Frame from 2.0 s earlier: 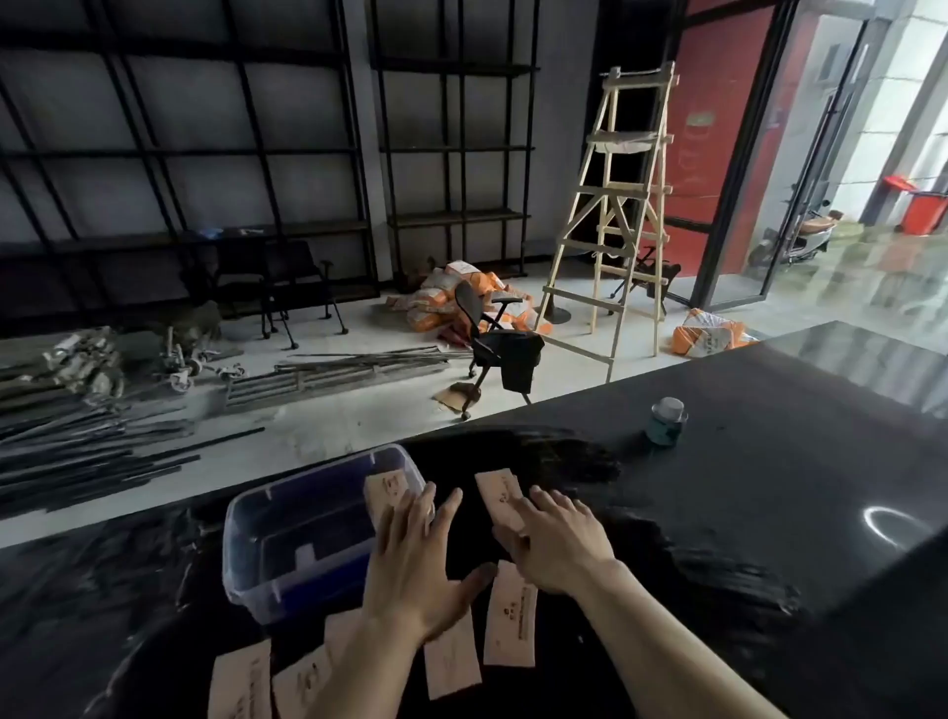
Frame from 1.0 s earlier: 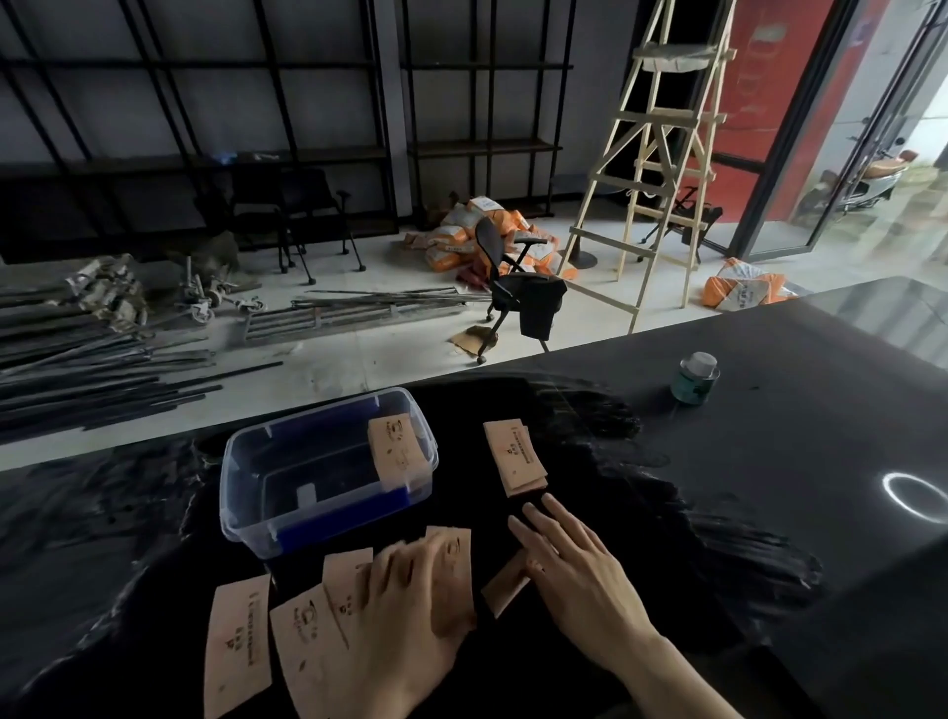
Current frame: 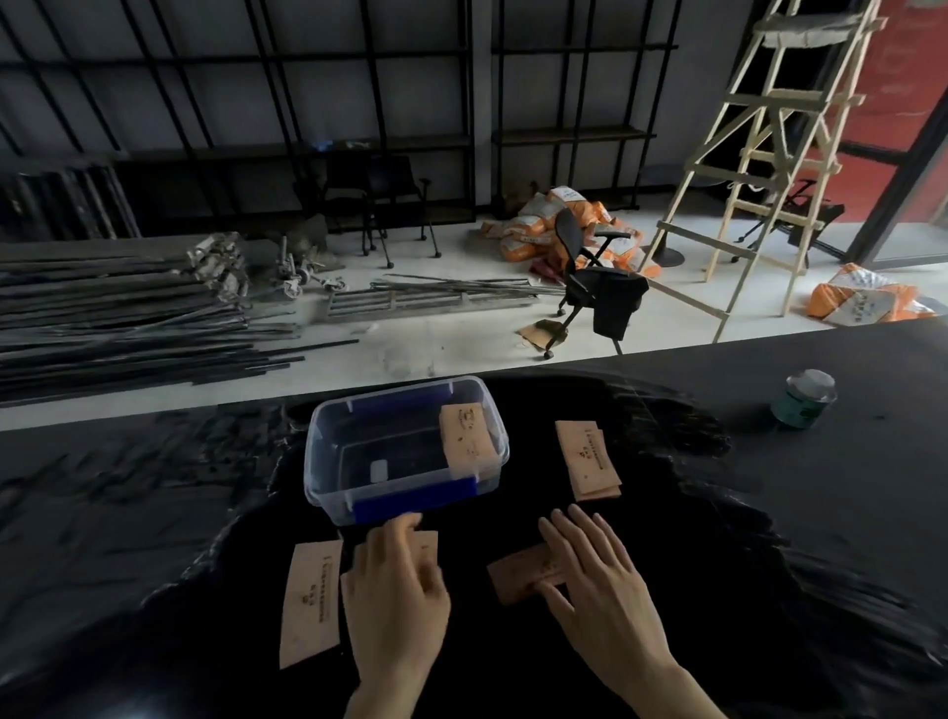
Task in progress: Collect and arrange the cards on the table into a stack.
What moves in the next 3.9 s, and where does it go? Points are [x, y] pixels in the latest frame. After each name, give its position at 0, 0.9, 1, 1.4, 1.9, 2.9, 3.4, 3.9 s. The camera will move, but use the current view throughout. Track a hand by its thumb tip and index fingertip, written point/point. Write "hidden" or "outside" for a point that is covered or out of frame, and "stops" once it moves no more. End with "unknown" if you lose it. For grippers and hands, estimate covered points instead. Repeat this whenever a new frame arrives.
stack of brown cards: [527, 574] [462, 577] [461, 577] [471, 567] [454, 572] [429, 560] [432, 564] [453, 523]
brown printed card: [374, 600] [374, 600] [374, 600] [374, 600] [405, 546] hidden hidden hidden
left hand: [437, 552]/[430, 513] [402, 559]/[399, 526] [403, 560]/[399, 529] [479, 540]/[480, 511] [409, 568]/[408, 515] [400, 524]/[415, 505] [413, 544]/[398, 509] [445, 535]/[440, 509]
right hand: [541, 585]/[549, 523] [476, 597]/[476, 538] [476, 594]/[476, 535] [473, 593]/[484, 506] [474, 587]/[481, 517] [449, 589]/[462, 500] [455, 595]/[460, 529] [477, 547]/[509, 483]

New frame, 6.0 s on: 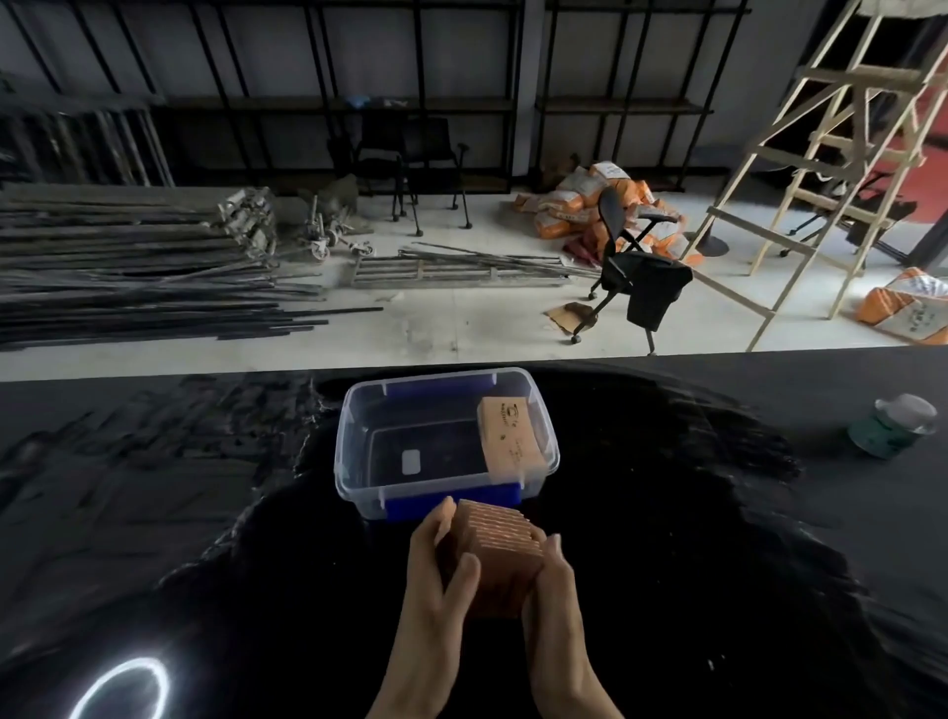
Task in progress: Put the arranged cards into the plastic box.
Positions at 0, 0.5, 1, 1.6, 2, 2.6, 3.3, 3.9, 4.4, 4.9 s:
clear plastic box with blue latches: [447, 442] [447, 442] [447, 442] [447, 442] [447, 442] [447, 442] [447, 442] [447, 442] [448, 442] [452, 486]
stack of brown cards: [496, 554] [498, 563] [500, 571] [453, 579] [458, 574] [462, 573] [486, 580] [469, 477] [379, 462] [426, 454]

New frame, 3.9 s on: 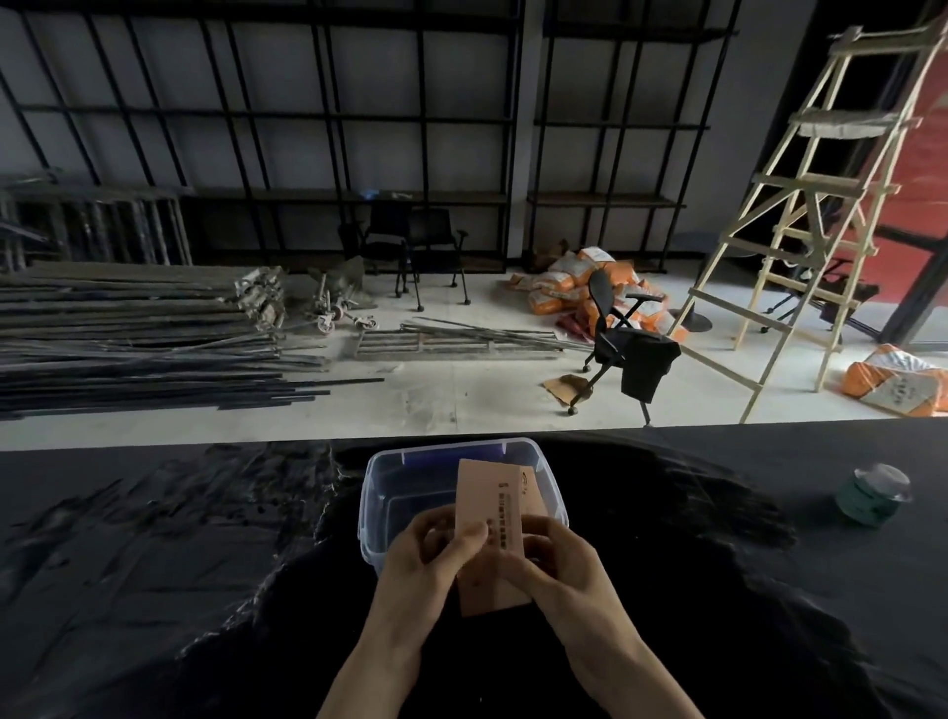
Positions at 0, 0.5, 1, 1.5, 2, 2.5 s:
clear plastic box with blue latches: [452, 501] [464, 508] [469, 550] stops
stack of brown cards: [492, 537] [407, 524] [446, 518] [474, 548] [487, 554] [431, 525]
left hand: [483, 532]/[474, 517] [410, 498]/[398, 500] [455, 498]/[434, 499] [484, 533]/[417, 515] [491, 524]/[471, 543] [440, 500]/[422, 509]
right hand: [487, 550]/[494, 523] [466, 576]/[462, 520] [507, 599]/[510, 548] [600, 573]/[624, 528] [600, 574]/[623, 526] [552, 539]/[578, 486]

